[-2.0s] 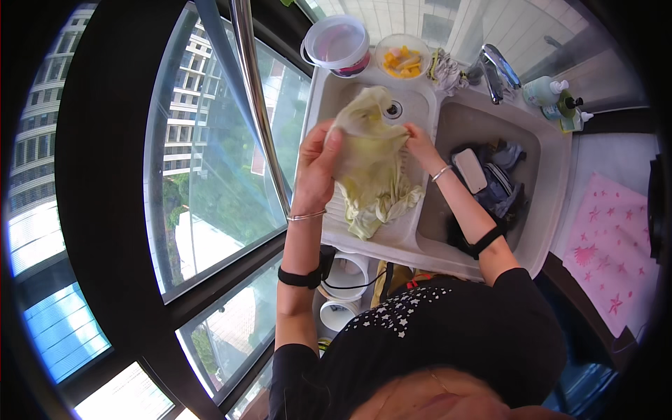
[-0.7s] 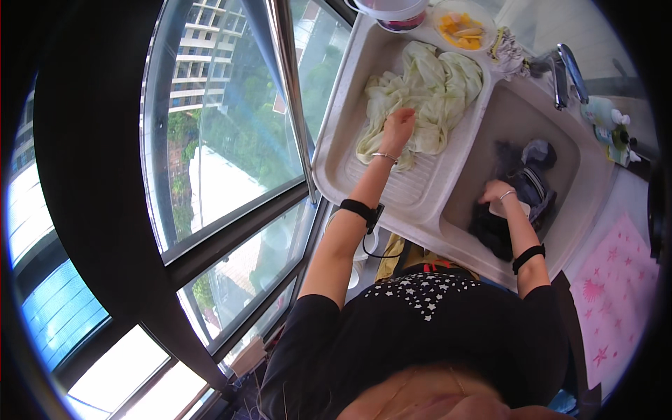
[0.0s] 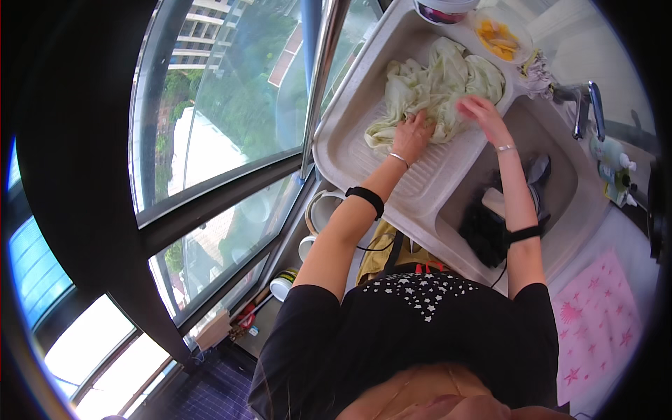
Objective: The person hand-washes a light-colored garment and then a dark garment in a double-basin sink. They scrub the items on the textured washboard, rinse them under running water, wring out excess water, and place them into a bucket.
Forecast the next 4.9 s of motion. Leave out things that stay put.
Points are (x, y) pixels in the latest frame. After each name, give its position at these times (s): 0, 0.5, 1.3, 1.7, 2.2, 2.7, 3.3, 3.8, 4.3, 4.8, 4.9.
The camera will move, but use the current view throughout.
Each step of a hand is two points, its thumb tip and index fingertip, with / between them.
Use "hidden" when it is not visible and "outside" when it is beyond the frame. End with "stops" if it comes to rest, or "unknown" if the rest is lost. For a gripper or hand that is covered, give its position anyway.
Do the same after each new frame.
pale yellow-green garment: (436, 92) (428, 120) (430, 129) (430, 131) (426, 127) (424, 147) (417, 134) (416, 136) (417, 126) (414, 128) (423, 134)
left hand: (425, 138)/(433, 125) (432, 150)/(424, 124) (440, 147)/(418, 114) (439, 143)/(416, 114) (436, 141)/(415, 115) (427, 95)/(423, 90) (422, 106)/(420, 98) (420, 102)/(413, 101) (417, 101)/(411, 94) (417, 100)/(413, 98) (408, 111)/(405, 110)
right hand: (469, 102)/(465, 105) (418, 151)/(430, 147) (423, 85)/(432, 83) (422, 88)/(430, 83) (422, 87)/(433, 80) (433, 93)/(439, 98) (429, 98)/(433, 104) (427, 104)/(431, 105) (419, 102)/(425, 106) (423, 106)/(427, 110) (419, 120)/(423, 121)

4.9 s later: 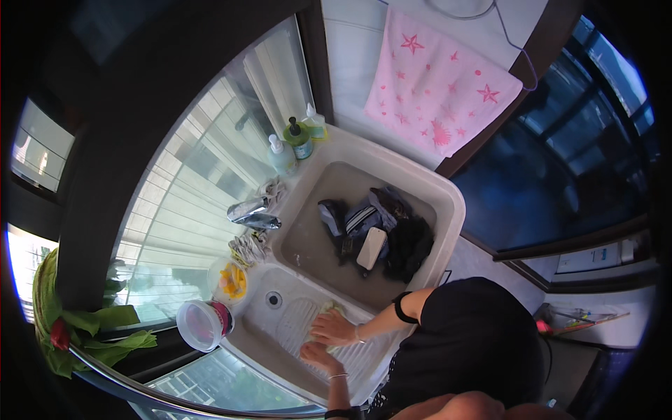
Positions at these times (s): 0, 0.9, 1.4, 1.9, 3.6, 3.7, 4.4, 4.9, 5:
pale yellow-green garment: (326, 328) (324, 327) (323, 333) (329, 328) (323, 324) (324, 324) (322, 347) (318, 314) (318, 308)
left hand: (308, 339)/(310, 338) (313, 336)/(307, 336) (320, 332)/(311, 332) (327, 328)/(321, 328) (325, 366)/(308, 373) (320, 361)/(302, 369) (294, 379)/(286, 380) (339, 322)/(323, 321) (332, 316)/(307, 316)
right hand: (311, 337)/(314, 331) (313, 331)/(313, 327) (314, 329)/(309, 321) (321, 324)/(319, 321) (318, 219)/(316, 222) (318, 221)/(316, 226) (303, 308)/(295, 309) (322, 228)/(320, 230) (308, 255)/(314, 259)

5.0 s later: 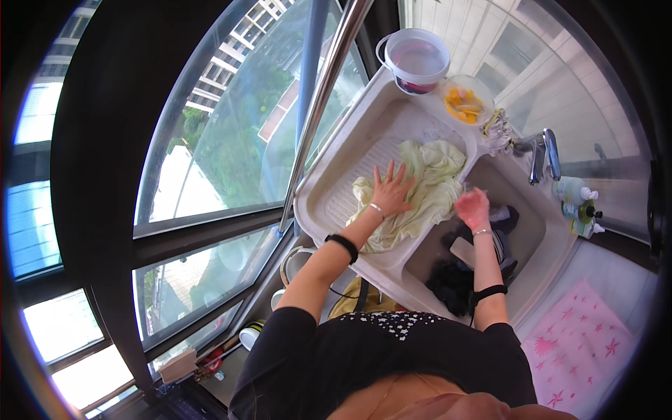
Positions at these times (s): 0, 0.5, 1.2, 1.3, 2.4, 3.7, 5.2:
pale yellow-green garment: (420, 191) (404, 203) (408, 205) (409, 205) (409, 204) (411, 205) (444, 176)
left hand: (409, 205)/(411, 178) (399, 206)/(384, 172) (403, 197)/(392, 172) (404, 196)/(392, 171) (404, 195)/(388, 170) (405, 197)/(396, 172) (417, 172)/(432, 163)
right hand: (473, 188)/(469, 194) (399, 182)/(406, 173) (395, 161)/(403, 159) (398, 152)/(407, 150) (396, 161)/(403, 153) (400, 159)/(408, 157) (522, 161)/(484, 139)

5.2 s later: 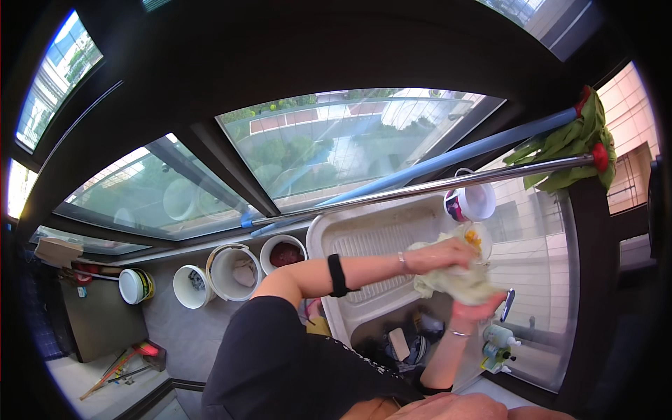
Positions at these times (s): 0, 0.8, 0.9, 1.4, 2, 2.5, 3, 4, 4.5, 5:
pale yellow-green garment: (458, 279) (403, 265) (396, 267) (385, 275) (388, 274) (385, 272) (389, 272) (386, 262) (386, 261) (378, 262)
left hand: (460, 268)/(463, 268) (383, 284)/(391, 271) (381, 284)/(387, 270) (387, 280)/(388, 255) (386, 280)/(388, 251) (390, 266)/(385, 242) (404, 253)/(404, 240) (400, 247)/(399, 241) (395, 249)/(394, 242) (390, 253)/(392, 244)
right hand: (502, 296)/(486, 273) (430, 268)/(432, 268) (418, 264)/(425, 262) (406, 240)/(414, 243) (398, 245)/(404, 245) (399, 248)/(405, 249) (407, 254)/(406, 254) (406, 248)/(405, 249) (408, 251)/(407, 253) (398, 255)/(401, 256)

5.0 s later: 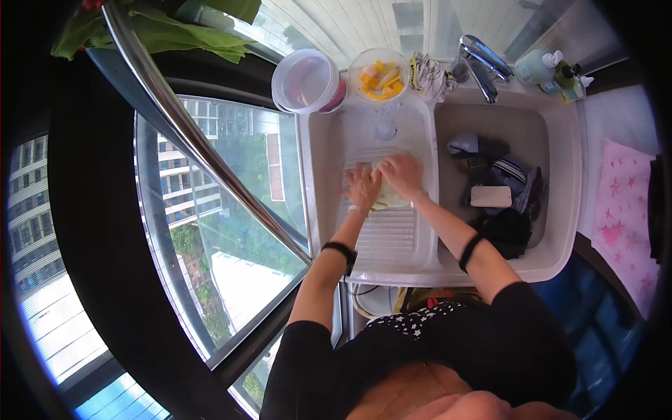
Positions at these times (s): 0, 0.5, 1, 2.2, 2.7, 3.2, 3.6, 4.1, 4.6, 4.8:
pale yellow-green garment: (384, 193) (396, 193) (394, 196) (503, 153) (482, 153) (485, 154) (463, 151) (398, 182) (389, 177) (382, 182)
left hand: (378, 176)/(371, 167) (396, 201)/(393, 192) (389, 181)/(390, 181) (436, 135)/(425, 127) (455, 189)/(468, 151) (467, 177)/(477, 162) (440, 179)/(457, 161) (397, 226)/(390, 200) (396, 199)/(378, 182) (396, 200)/(377, 183)
right hand: (381, 170)/(385, 164) (397, 197)/(401, 194) (393, 178)/(396, 179) (561, 154)/(573, 142) (490, 151)/(498, 136) (494, 146)/(495, 137) (492, 134)/(484, 133) (423, 152)/(436, 140) (367, 158)/(377, 150) (386, 193)/(389, 185)

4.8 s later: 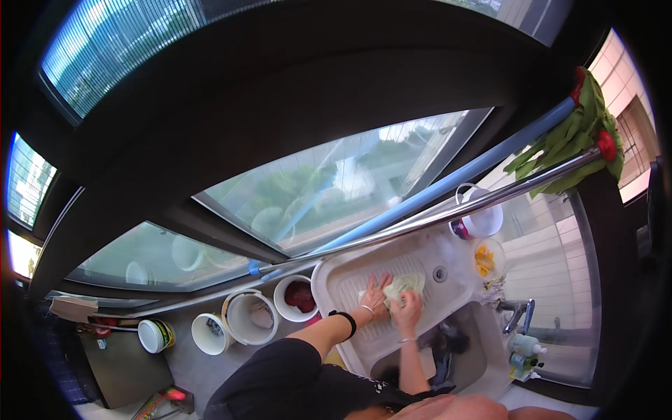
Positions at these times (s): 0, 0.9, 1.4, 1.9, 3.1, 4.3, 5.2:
pale yellow-green garment: (401, 289) (401, 289) (394, 301) (398, 296) (393, 308) (394, 307) (391, 302)
left hand: (390, 306)/(396, 284) (403, 292)/(395, 271) (406, 282)/(404, 270) (407, 287)/(406, 284) (397, 303)/(394, 300) (386, 312)/(388, 304) (404, 290)/(400, 287)
right hand: (395, 296)/(402, 295) (411, 277)/(418, 277) (412, 279)/(412, 281) (416, 278)/(414, 281) (399, 303)/(407, 299) (395, 310)/(396, 309) (410, 294)/(417, 292)

